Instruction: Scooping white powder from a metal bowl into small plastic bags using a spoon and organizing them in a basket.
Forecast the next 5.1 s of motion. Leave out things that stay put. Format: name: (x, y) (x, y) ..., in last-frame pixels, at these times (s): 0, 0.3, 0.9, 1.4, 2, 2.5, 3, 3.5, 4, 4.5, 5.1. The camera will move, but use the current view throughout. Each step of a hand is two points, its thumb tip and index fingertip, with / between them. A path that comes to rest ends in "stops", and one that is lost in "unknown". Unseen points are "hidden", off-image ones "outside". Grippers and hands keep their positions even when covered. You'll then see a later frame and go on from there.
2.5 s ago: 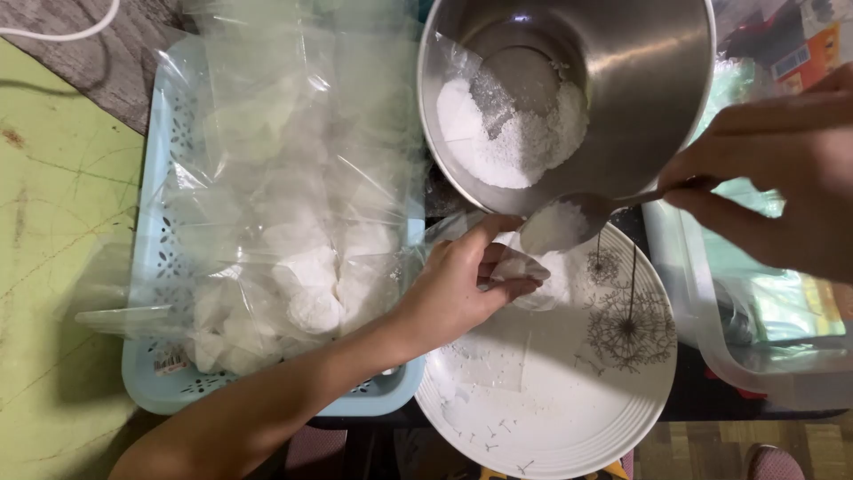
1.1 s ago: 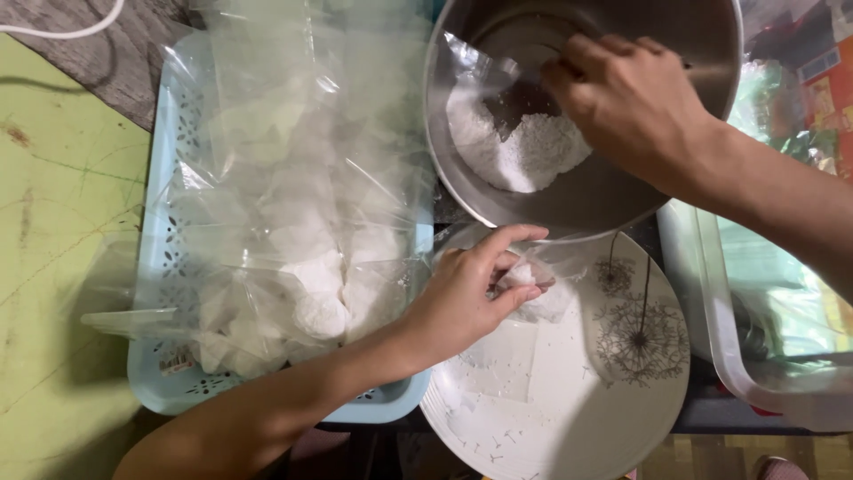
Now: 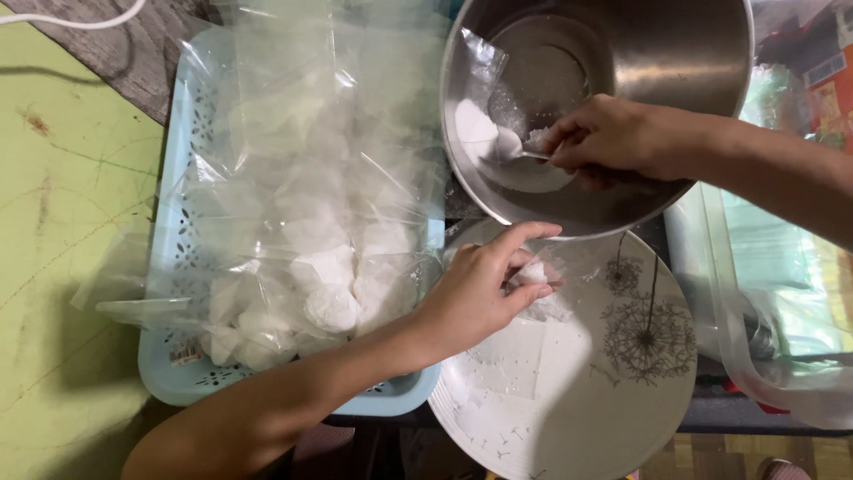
metal spoon: (530, 153) (544, 145) (550, 123) (637, 193) (673, 231) (653, 110) (565, 158) (561, 131) (645, 162) (652, 225) (591, 172)
small clear plastic bag of powder: (538, 277) (537, 277) (541, 281) (549, 268) (551, 283) (560, 275) stops
left hand: (547, 291)/(557, 232) (547, 292)/(556, 233) (552, 294)/(558, 232) (552, 295)/(537, 257) (569, 300)/(565, 234) (561, 302)/(562, 238) (563, 302)/(569, 234) (564, 303)/(569, 236) (559, 295)/(563, 244) (564, 293)/(563, 244) (559, 272)/(564, 257)
right hand: (555, 161)/(546, 166) (534, 137)/(526, 135) (581, 137)/(561, 131) (672, 197)/(656, 184) (698, 229)/(677, 220) (709, 103)/(699, 104) (589, 134)/(596, 152) (585, 116)/(579, 119) (663, 156)/(677, 147) (652, 206)/(678, 198) (607, 150)/(615, 156)

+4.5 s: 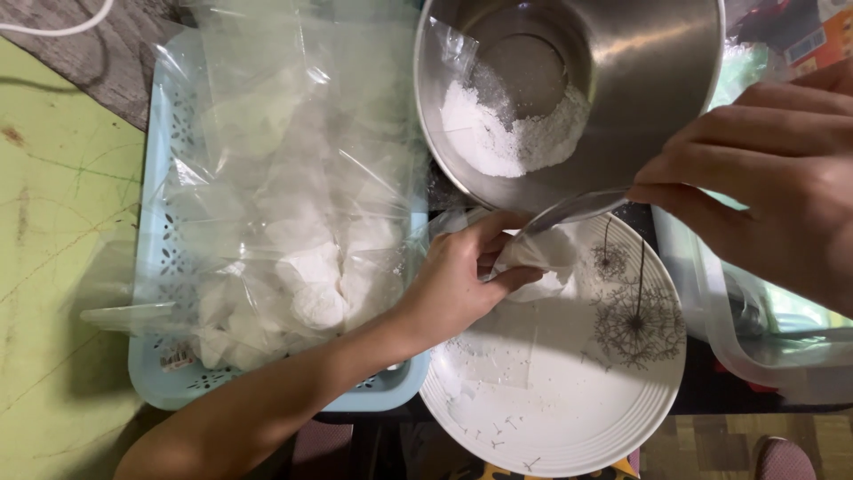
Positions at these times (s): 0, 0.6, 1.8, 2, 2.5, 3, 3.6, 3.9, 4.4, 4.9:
metal spoon: (610, 200) (563, 154) (597, 179) stops
small clear plastic bag of powder: (541, 260) (538, 260) (543, 251) (540, 245) (553, 224) (579, 224) (595, 168) (607, 163) (537, 210) (408, 246)
left hand: (542, 277)/(541, 228) (535, 256)/(540, 241) (530, 244)/(539, 231) (547, 275)/(551, 234) (538, 257)/(553, 237) (529, 256)/(543, 246) (539, 277)/(548, 219) (517, 280)/(498, 277) (540, 253)/(555, 239) (405, 282)/(420, 255)
right hand: (622, 185)/(648, 176) (583, 133)/(592, 139) (546, 251)/(558, 242) (564, 251)/(573, 236) (568, 239)/(571, 226) (634, 182)/(642, 142) (601, 190)/(595, 197) (627, 159)/(621, 171) (595, 219)/(585, 191) (509, 291)/(478, 244)

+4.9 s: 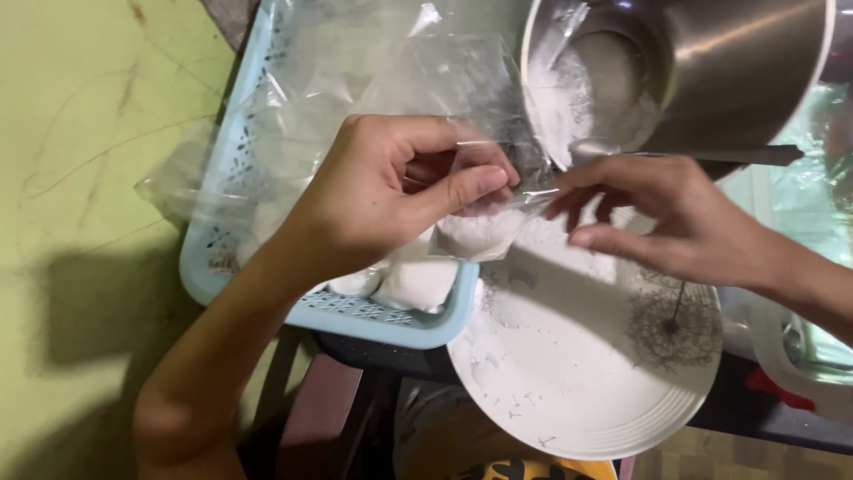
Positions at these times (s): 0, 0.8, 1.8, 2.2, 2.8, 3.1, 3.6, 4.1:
metal spoon: (686, 155) (686, 155) (646, 143) (672, 160) (655, 246) (661, 249) (662, 251) (663, 261)
small clear plastic bag of powder: (480, 187) (413, 243) (422, 201) stops
white plate with dandelion pattern: (584, 327) (584, 327) (584, 327) (584, 327) (569, 316) (572, 330) (594, 359) (586, 361)
left hand: (499, 189)/(514, 171) (398, 149)/(399, 107) (557, 223)/(616, 215) (494, 215)/(516, 215) (517, 214)/(521, 202) (522, 211)/(523, 217) (516, 229)/(536, 231) (515, 227)/(557, 224)
right hand: (572, 243)/(545, 199) (397, 255)/(413, 242) (673, 126)/(707, 151) (689, 168)/(706, 155) (682, 254)/(681, 247) (685, 262)/(685, 259) (692, 261)/(691, 262) (689, 270)/(686, 261)

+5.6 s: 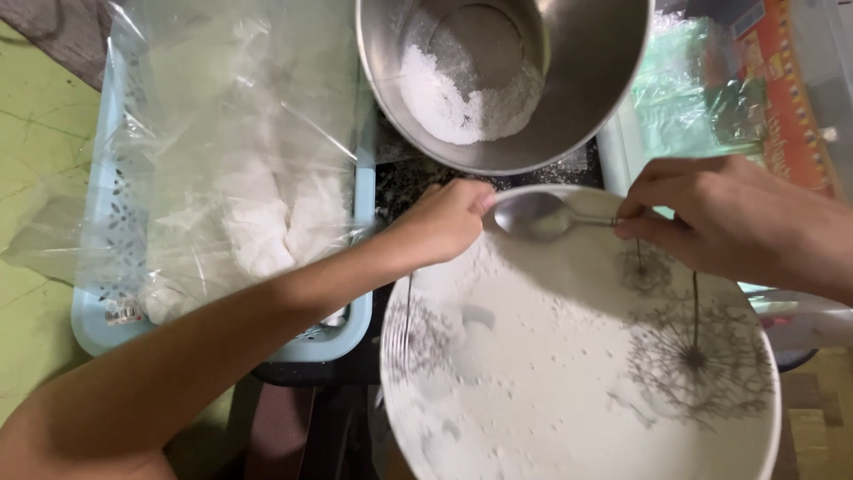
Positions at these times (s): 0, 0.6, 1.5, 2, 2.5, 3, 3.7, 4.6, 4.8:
metal spoon: (593, 220) (591, 221) (572, 348) stops
white plate with dandelion pattern: (577, 367) (529, 350) (528, 334) (528, 340) (528, 342) (526, 340) (526, 337) (526, 344) (526, 344)
left hand: (466, 209)/(478, 225) (471, 191)/(474, 188) (471, 191)/(468, 228) (474, 194)/(437, 220) (474, 196)/(450, 230) (471, 196)/(464, 235) (469, 195)/(435, 224) (474, 197)/(446, 229) (474, 196)/(446, 230)
right hand: (625, 229)/(623, 218) (635, 230)/(626, 214) (540, 318)/(541, 289) (545, 313)/(536, 297) (552, 281)/(537, 256) (627, 152)/(628, 149) (654, 153)/(629, 158) (533, 275)/(483, 262) (522, 272)/(477, 266)

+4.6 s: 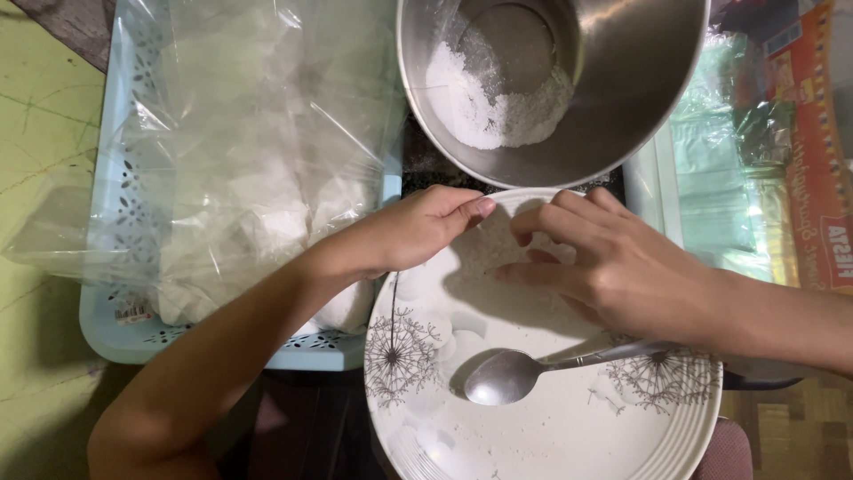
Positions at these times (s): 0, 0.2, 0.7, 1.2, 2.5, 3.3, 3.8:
metal spoon: (584, 359) (584, 359) (584, 359) (584, 359) (584, 359) (618, 278) (739, 267)
white plate with dandelion pattern: (542, 355) (542, 355) (542, 354) (543, 355) (538, 355) (564, 340) (581, 331)
left hand: (492, 202)/(461, 232) (492, 201)/(461, 232) (493, 200)/(469, 236) (495, 203)/(475, 241) (484, 203)/(469, 237) (456, 176)/(450, 172) (438, 173)/(438, 177)
right hand: (545, 282)/(499, 268) (535, 278)/(492, 271) (532, 277)/(505, 275) (533, 284)/(505, 263) (644, 199)/(623, 203) (676, 249)/(623, 254) (807, 227)/(745, 234)

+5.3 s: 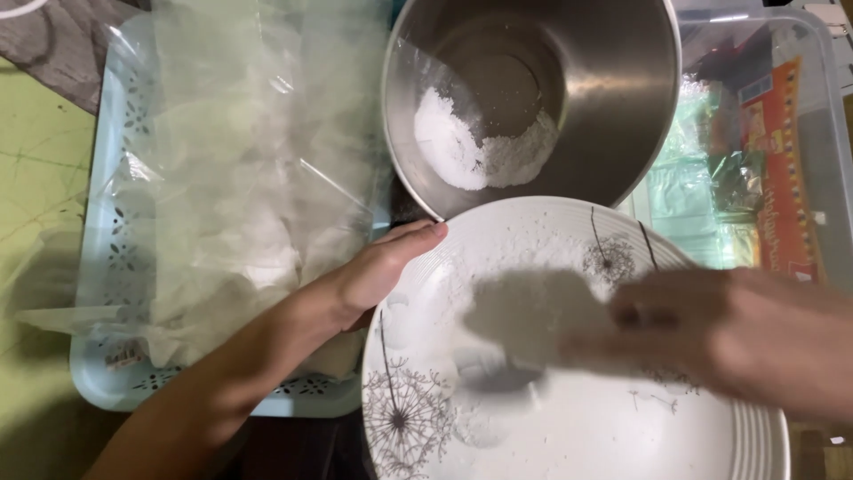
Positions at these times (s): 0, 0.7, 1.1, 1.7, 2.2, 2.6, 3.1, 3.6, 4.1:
metal spoon: (546, 367) (527, 343) (628, 331) (590, 284) (570, 258) (556, 261) (586, 238) (562, 279) (604, 248)
right hand: (657, 354)/(552, 342) (634, 334)/(555, 327) (721, 275)/(638, 296) (679, 243)/(602, 263) (655, 244)/(589, 243) (651, 255)/(583, 245) (667, 229)/(604, 224) (638, 262)/(579, 269) (669, 227)/(609, 233)

